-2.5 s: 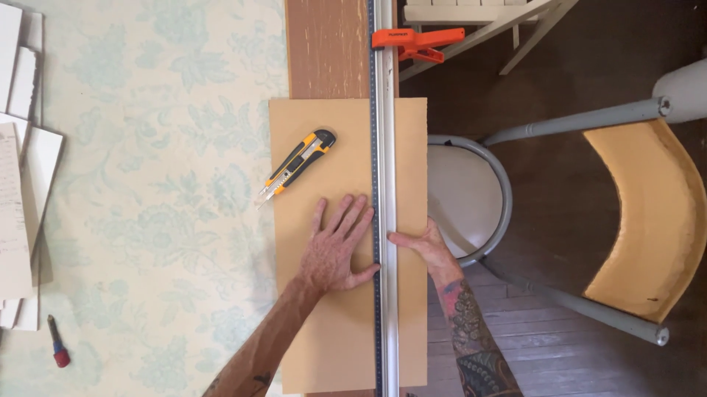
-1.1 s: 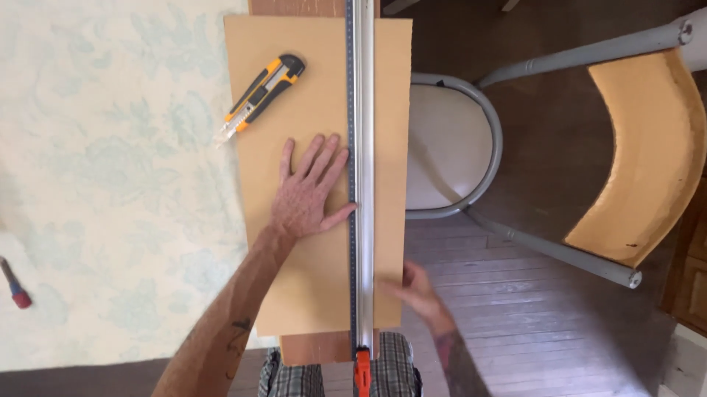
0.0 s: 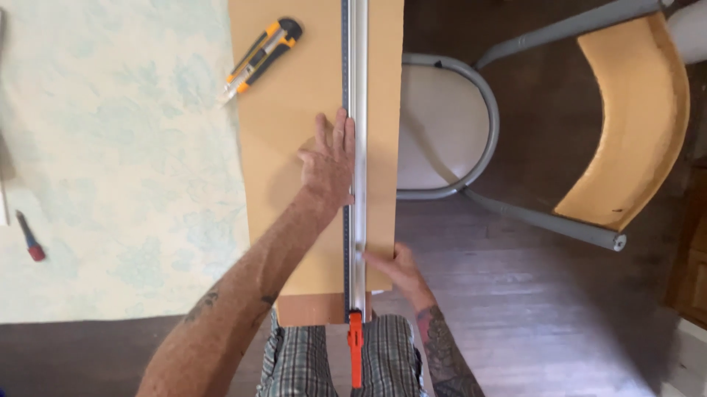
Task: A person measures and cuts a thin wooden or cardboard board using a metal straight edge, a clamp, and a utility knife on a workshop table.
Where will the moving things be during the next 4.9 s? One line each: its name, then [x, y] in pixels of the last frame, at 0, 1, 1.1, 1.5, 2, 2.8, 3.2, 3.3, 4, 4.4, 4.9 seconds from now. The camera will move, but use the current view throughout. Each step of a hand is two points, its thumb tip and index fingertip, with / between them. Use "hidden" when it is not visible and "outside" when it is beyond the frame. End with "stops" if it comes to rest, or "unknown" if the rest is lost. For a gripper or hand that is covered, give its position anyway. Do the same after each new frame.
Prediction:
yellow and black utility knife: [262, 58] [262, 58] [262, 58] [262, 58] [262, 58] [424, 100] [415, 133] [421, 143] [401, 129] [397, 121] [386, 110]
left hand: [342, 203]/[347, 123] [331, 184]/[352, 106] [329, 178]/[352, 105] [326, 166]/[348, 108] [335, 179]/[353, 113] [330, 161]/[350, 111] [340, 198]/[348, 107] [340, 199]/[346, 106] [331, 184]/[347, 106] [326, 174]/[347, 106] [328, 165]/[348, 107]
right hand: [352, 256]/[361, 248] [360, 209]/[373, 205] [355, 210]/[369, 206] [349, 211]/[369, 202] [315, 87]/[308, 69] [421, 93]/[435, 74] [414, 149]/[423, 116] [421, 150]/[425, 124] [402, 129]/[410, 114] [394, 125]/[407, 102] [387, 113]/[395, 88]

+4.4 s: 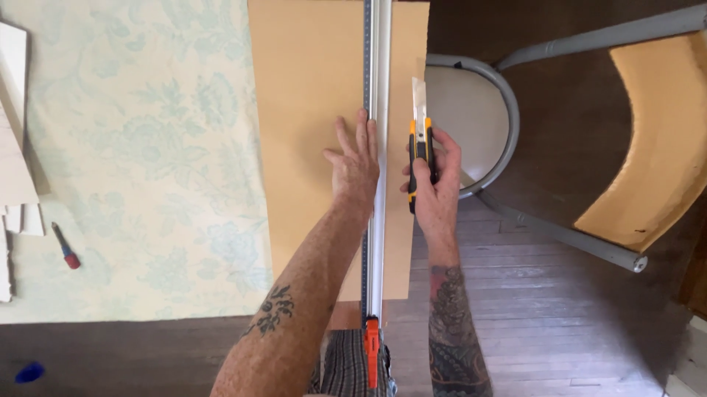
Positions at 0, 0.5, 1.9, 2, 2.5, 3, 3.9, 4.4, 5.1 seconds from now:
yellow and black utility knife: [421, 150] [412, 141] [398, 53] [397, 50] [397, 56] [398, 81] [396, 171] [392, 219] [391, 286]
left hand: [347, 192]/[369, 126] [349, 183]/[370, 126] [364, 216]/[376, 121] [360, 202]/[375, 122] [361, 209]/[376, 121] [357, 195]/[375, 122] [369, 212]/[375, 118] [371, 218]/[373, 118] [370, 220]/[372, 120]
right hand: [418, 156]/[432, 131] [412, 147]/[421, 120] [396, 79]/[405, 28] [397, 79]/[404, 28] [397, 88]/[404, 37] [397, 112]/[402, 63] [394, 198]/[399, 158] [390, 242]/[396, 209] [386, 308]/[394, 275]

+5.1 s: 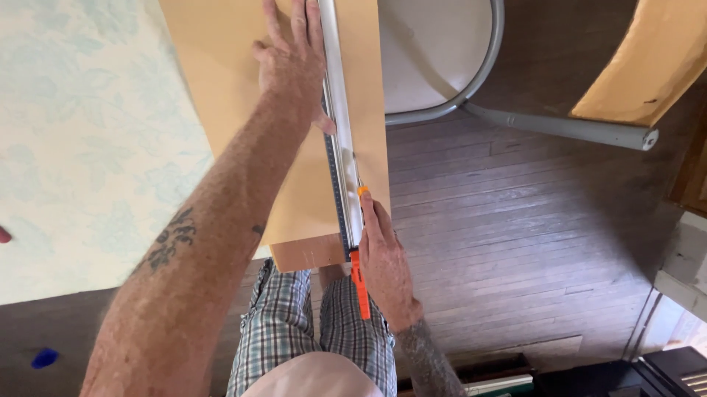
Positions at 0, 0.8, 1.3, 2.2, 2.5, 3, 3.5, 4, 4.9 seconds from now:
yellow and black utility knife: [366, 208] [371, 269] [375, 285] outside outside outside outside [337, 21] [352, 143]
left hand: [334, 139]/[313, 5] [330, 138]/[302, 36] [330, 138]/[305, 46] [314, 97]/[321, 19] [311, 86]/[322, 15] [311, 93]/[322, 14] [311, 88]/[320, 14] [308, 107]/[316, 8] [332, 138]/[312, 2]
right hand: [363, 233]/[367, 194] [368, 293]/[370, 260] [373, 306]/[378, 273] outside outside outside outside [337, 52]/outside [351, 164]/[353, 124]

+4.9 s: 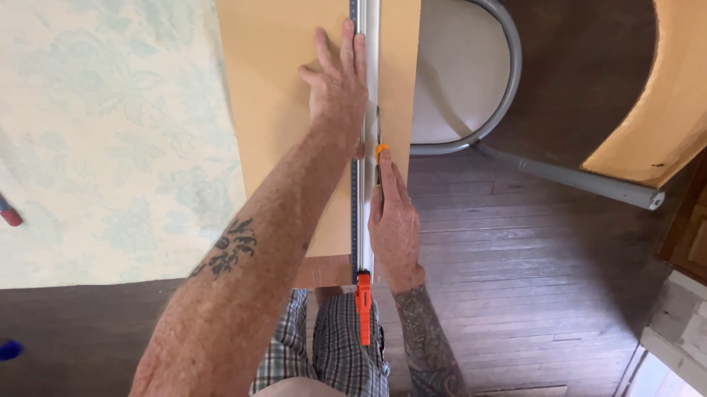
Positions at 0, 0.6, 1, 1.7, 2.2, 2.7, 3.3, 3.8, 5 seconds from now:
yellow and black utility knife: [381, 169] [384, 221] [381, 255] [379, 309] [411, 31] outside outside [388, 26] [380, 217]
left hand: [358, 161]/[361, 37] [360, 162]/[359, 42] [355, 163]/[354, 47] [354, 163]/[350, 50] [359, 158]/[363, 38] [346, 125]/[365, 46] [349, 97]/[365, 43] [349, 98]/[364, 40] [360, 164]/[360, 42]
right hand: [377, 189]/[385, 151] [376, 242]/[385, 211] [374, 278]/[382, 247] [376, 329]/[383, 298] [398, 63]/[419, 10] outside [387, 0]/outside [387, 56]/outside [375, 235]/[385, 203]

